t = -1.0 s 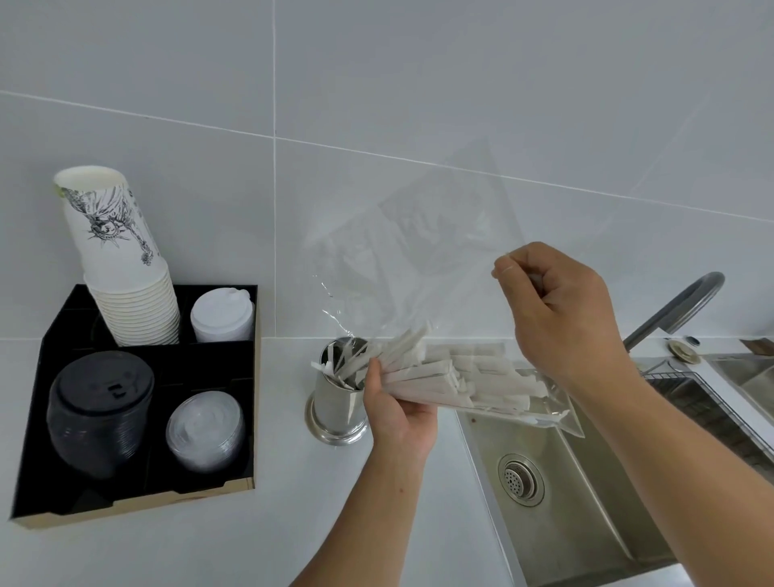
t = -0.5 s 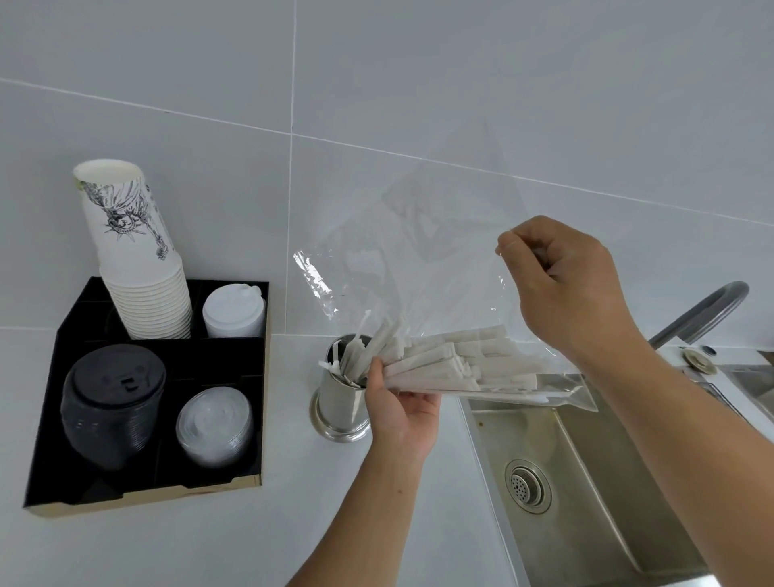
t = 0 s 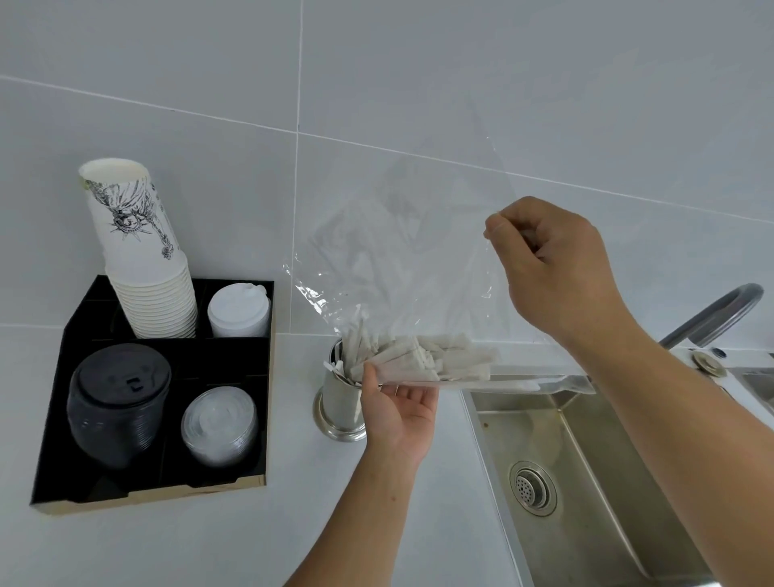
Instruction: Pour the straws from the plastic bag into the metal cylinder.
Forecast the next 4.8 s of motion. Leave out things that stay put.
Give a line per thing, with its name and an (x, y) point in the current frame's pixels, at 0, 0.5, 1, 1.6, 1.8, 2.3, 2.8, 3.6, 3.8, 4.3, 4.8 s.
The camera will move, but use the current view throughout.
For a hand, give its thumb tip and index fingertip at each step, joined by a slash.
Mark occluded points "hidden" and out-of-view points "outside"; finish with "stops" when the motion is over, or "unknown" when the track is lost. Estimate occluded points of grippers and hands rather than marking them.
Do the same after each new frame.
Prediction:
clear plastic bag: (435, 266) (429, 250) (416, 247) (404, 241) (401, 245) (391, 266) (406, 231) (466, 208) (499, 204) (635, 225) (752, 314)
bunch of paper-wrapped straws: (409, 361) (396, 356) (375, 351) (369, 352) (367, 355) (363, 352) (360, 354) stops
left hand: (377, 356)/(408, 354) (379, 359)/(412, 358) (380, 358)/(399, 353) (382, 363)/(404, 356) (389, 368)/(403, 363) (380, 367)/(391, 360) (387, 368)/(403, 365) (394, 367)/(410, 368) (401, 367)/(413, 366) (433, 377)/(438, 379) (465, 380)/(471, 386)
right hand: (498, 219)/(490, 242) (489, 198)/(485, 227) (475, 194)/(472, 223) (447, 178)/(447, 203) (442, 182)/(440, 207) (423, 203)/(424, 223) (442, 152)/(441, 179) (543, 98)/(528, 130) (595, 84)/(575, 121) outside/(773, 136) outside

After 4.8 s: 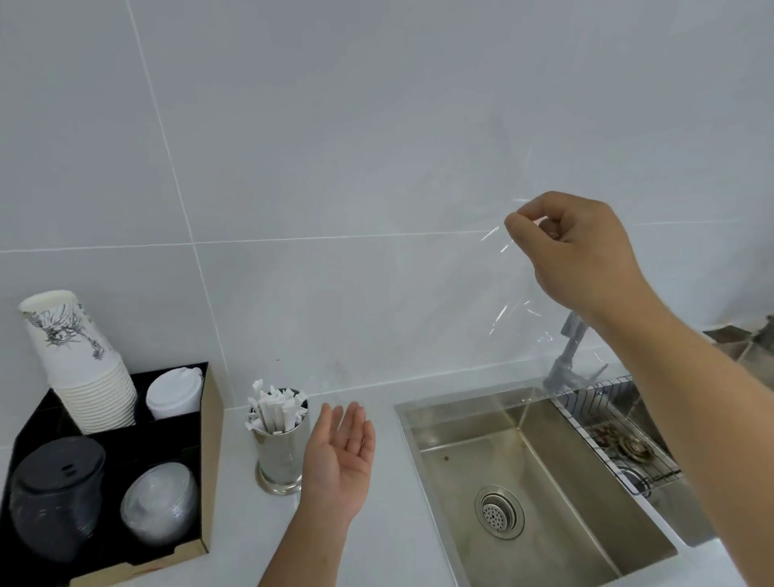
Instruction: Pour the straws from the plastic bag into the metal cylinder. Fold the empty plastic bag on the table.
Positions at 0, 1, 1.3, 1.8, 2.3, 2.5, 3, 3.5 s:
clear plastic bag: (460, 303) (467, 516) (441, 565) outside outside outside outside outside
left hand: (338, 404)/(348, 408) (366, 550)/(367, 553) outside outside outside outside outside outside
right hand: (514, 214)/(511, 234) (553, 448)/(548, 466) (552, 509)/(548, 524) outside outside outside outside outside

